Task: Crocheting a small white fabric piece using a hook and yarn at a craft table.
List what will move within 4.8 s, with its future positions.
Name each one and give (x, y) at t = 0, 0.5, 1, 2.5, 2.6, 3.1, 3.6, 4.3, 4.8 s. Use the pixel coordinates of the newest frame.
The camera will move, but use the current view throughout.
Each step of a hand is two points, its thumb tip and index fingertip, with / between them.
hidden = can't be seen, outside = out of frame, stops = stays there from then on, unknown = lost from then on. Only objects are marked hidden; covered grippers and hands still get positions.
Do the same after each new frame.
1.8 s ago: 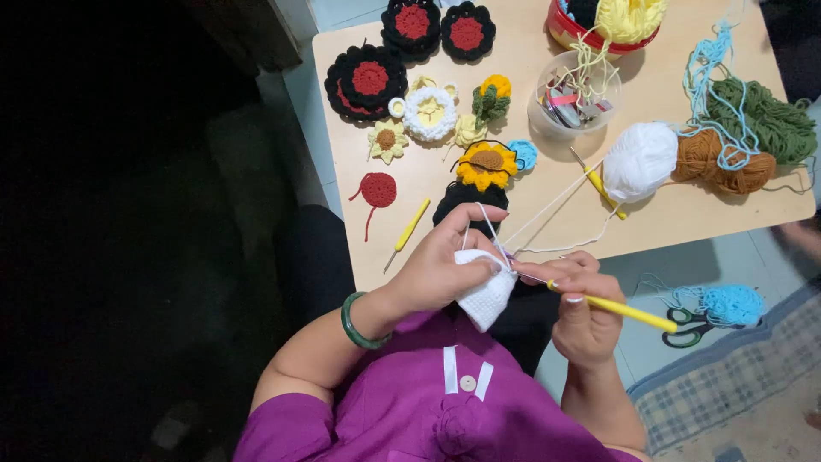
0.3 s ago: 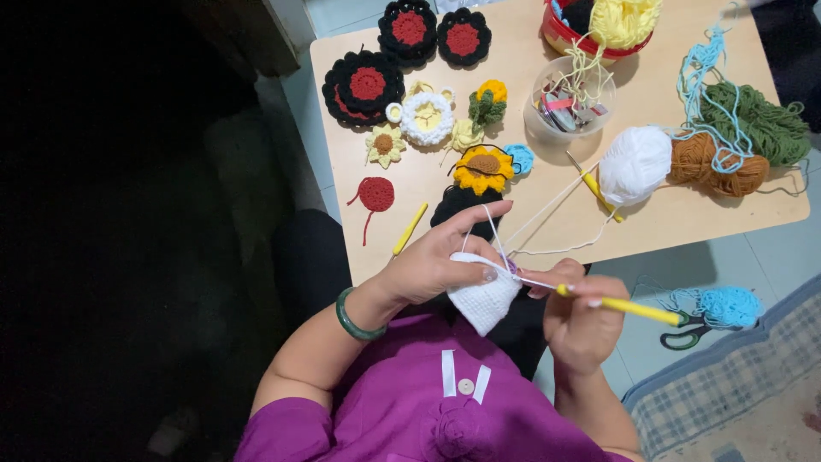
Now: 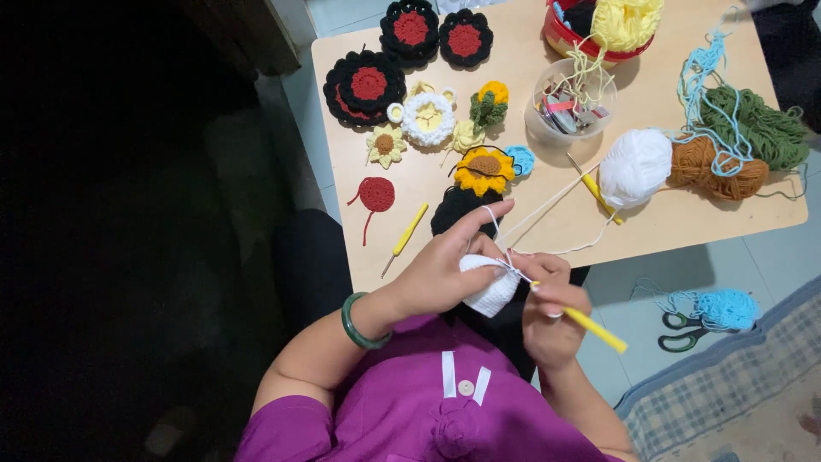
yellow crochet hook: (572, 314) (576, 325) (575, 325) (579, 298) (580, 286) (587, 278) (593, 310) (551, 333) (593, 312)
left hand: (498, 278)/(509, 208) (515, 294)/(512, 207) (508, 287)/(506, 205) (509, 279)/(511, 222) (506, 279)/(510, 222) (506, 277)/(512, 224) (493, 271)/(499, 220) (508, 287)/(506, 222) (495, 285)/(508, 217)
right hand: (552, 310)/(533, 296) (557, 333)/(542, 318) (562, 336)/(549, 319) (570, 298)/(550, 288) (579, 287)/(558, 277) (593, 281)/(569, 274) (574, 307)/(554, 296) (523, 333)/(527, 314) (589, 317)/(560, 306)

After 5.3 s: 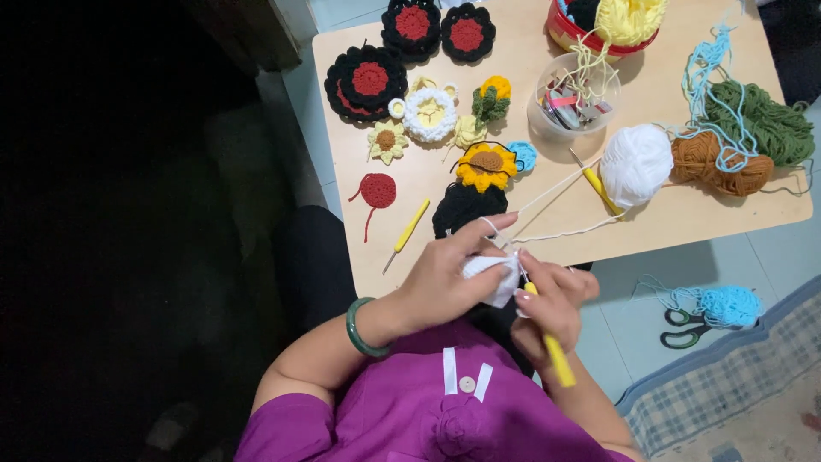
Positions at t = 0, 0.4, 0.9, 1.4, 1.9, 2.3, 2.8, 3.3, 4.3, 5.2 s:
yellow crochet hook: (545, 327) (581, 311) (576, 319) (574, 331) (553, 350) (534, 323) (568, 310) (577, 307) (585, 283) (588, 290)
small white crocheted piece: (494, 280) (504, 290) (493, 290) (502, 291) (499, 294) (501, 279) (492, 282) (488, 278) (495, 290) (482, 295)
left hand: (504, 276)/(515, 219) (519, 285)/(516, 208) (509, 294)/(513, 211) (516, 293)/(524, 226) (516, 297)/(522, 216) (520, 283)/(516, 213) (508, 288)/(500, 197) (507, 285)/(500, 197) (506, 292)/(521, 222) (493, 272)/(494, 210)
right hand: (518, 332)/(519, 305) (567, 323)/(550, 310) (566, 334)/(546, 317) (557, 330)/(553, 306) (540, 338)/(539, 328) (509, 315)/(515, 304) (557, 309)/(548, 299) (568, 311)/(559, 300) (589, 285)/(569, 278) (581, 297)/(554, 290)

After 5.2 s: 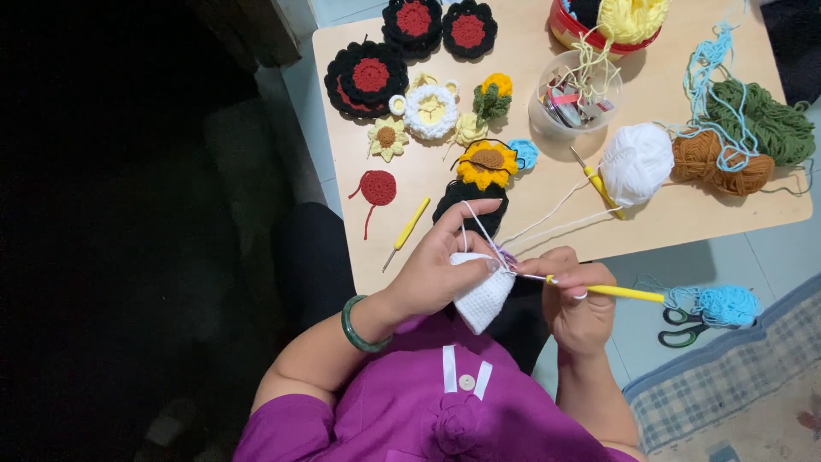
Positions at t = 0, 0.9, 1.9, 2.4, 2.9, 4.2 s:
yellow crochet hook: (589, 287) (552, 328) (547, 333) (586, 315) (578, 325) (595, 291)
small white crocheted piece: (482, 291) (503, 292) (494, 266) (497, 291) (509, 294) (489, 291)
left hand: (494, 269)/(495, 206) (512, 282)/(513, 212) (504, 263)/(500, 200) (501, 279)/(508, 207) (523, 289)/(522, 214) (505, 294)/(523, 220)
right hand: (582, 294)/(555, 288) (519, 327)/(524, 310) (515, 325)/(516, 313) (577, 320)/(554, 307) (560, 336)/(551, 315) (604, 300)/(578, 296)

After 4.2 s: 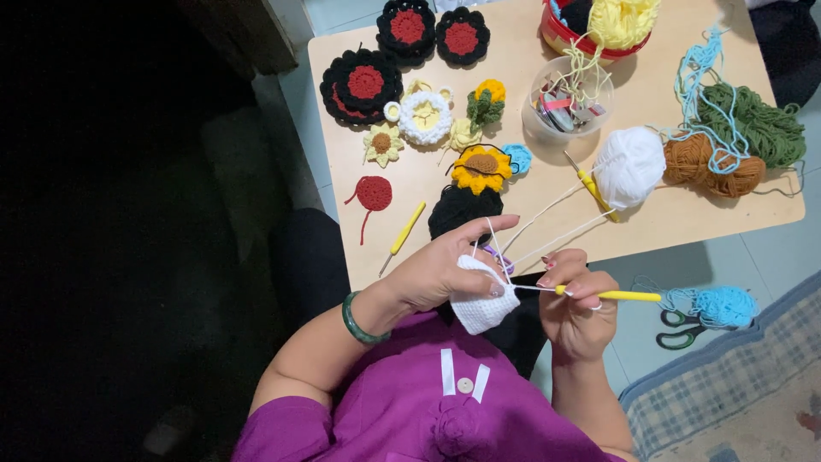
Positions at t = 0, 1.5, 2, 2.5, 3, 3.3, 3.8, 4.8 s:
yellow crochet hook: (589, 293) (590, 294) (550, 326) (577, 321) (592, 282) (567, 312) (576, 315) (593, 295)
small white crocheted piece: (484, 294) (482, 291) (492, 272) (498, 301) (492, 285) (490, 289) (503, 290) (503, 284)
left hand: (499, 297)/(516, 223) (490, 272)/(495, 210) (498, 261)/(486, 203) (498, 288)/(512, 218) (499, 276)/(518, 213) (498, 280)/(517, 219) (516, 295)/(521, 221) (511, 293)/(528, 237)
right hand: (598, 302)/(572, 297) (582, 295)/(554, 291) (519, 311)/(530, 297) (557, 331)/(540, 304) (601, 285)/(571, 275) (553, 320)/(534, 300) (563, 328)/(548, 307) (598, 303)/(574, 292)

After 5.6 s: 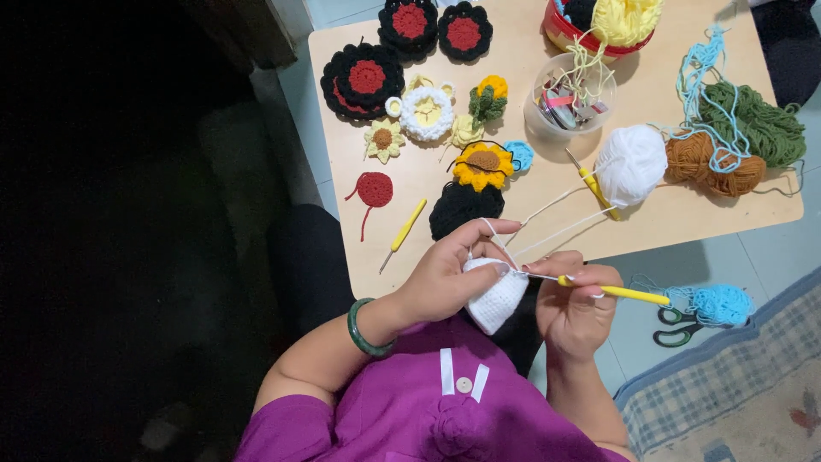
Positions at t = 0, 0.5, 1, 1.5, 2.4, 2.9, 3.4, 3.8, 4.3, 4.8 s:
yellow crochet hook: (595, 287) (587, 295) (600, 301) (567, 328) (594, 319) (569, 323) (578, 326) (578, 329) (603, 305) (582, 302)
small white crocheted piece: (495, 294) (494, 295) (488, 294) (495, 278) (490, 288) (494, 290) (506, 273) (505, 274) (494, 273) (507, 290)
left hand: (504, 270)/(517, 226) (499, 272)/(511, 225) (496, 271)/(512, 230) (503, 267)/(508, 218) (500, 283)/(524, 224) (496, 283)/(523, 235) (520, 285)/(518, 212) (518, 283)/(514, 218) (510, 283)/(513, 217) (521, 286)/(521, 210)
right hand: (602, 292)/(573, 282) (588, 309)/(565, 295) (591, 310)/(563, 297) (535, 324)/(539, 302) (581, 326)/(562, 308) (553, 328)/(538, 309) (563, 337)/(554, 308) (562, 345)/(560, 317) (608, 313)/(583, 300) (572, 304)/(554, 289)

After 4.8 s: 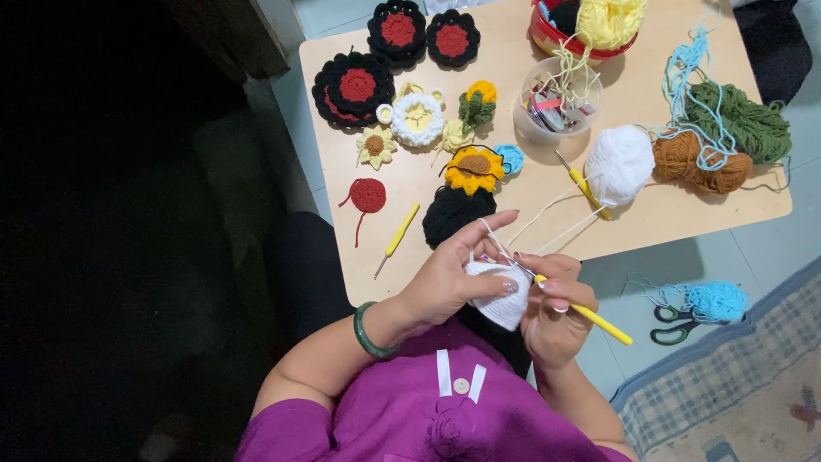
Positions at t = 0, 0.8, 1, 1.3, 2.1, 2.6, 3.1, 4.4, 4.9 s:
yellow crochet hook: (572, 303) (579, 298) (577, 300) (573, 308) (544, 325) (591, 309) (567, 317) (589, 296) (567, 309)
small white crocheted piece: (499, 293) (480, 282) (477, 279) (481, 278) (500, 290) (486, 290) (491, 294) (484, 280) (501, 289)
left hand: (512, 289)/(510, 214) (488, 262)/(496, 220) (486, 258)/(492, 214) (487, 261)/(491, 215) (502, 283)/(512, 233) (498, 283)/(517, 227) (495, 282)/(521, 235) (499, 280)/(514, 230) (516, 286)/(528, 241)
right hand: (562, 305)/(544, 291) (569, 307)/(546, 291) (566, 305)/(542, 292) (554, 307)/(539, 291) (512, 323)/(513, 309) (577, 314)/(554, 299) (551, 321)/(529, 305) (591, 303)/(566, 290) (558, 313)/(539, 294)

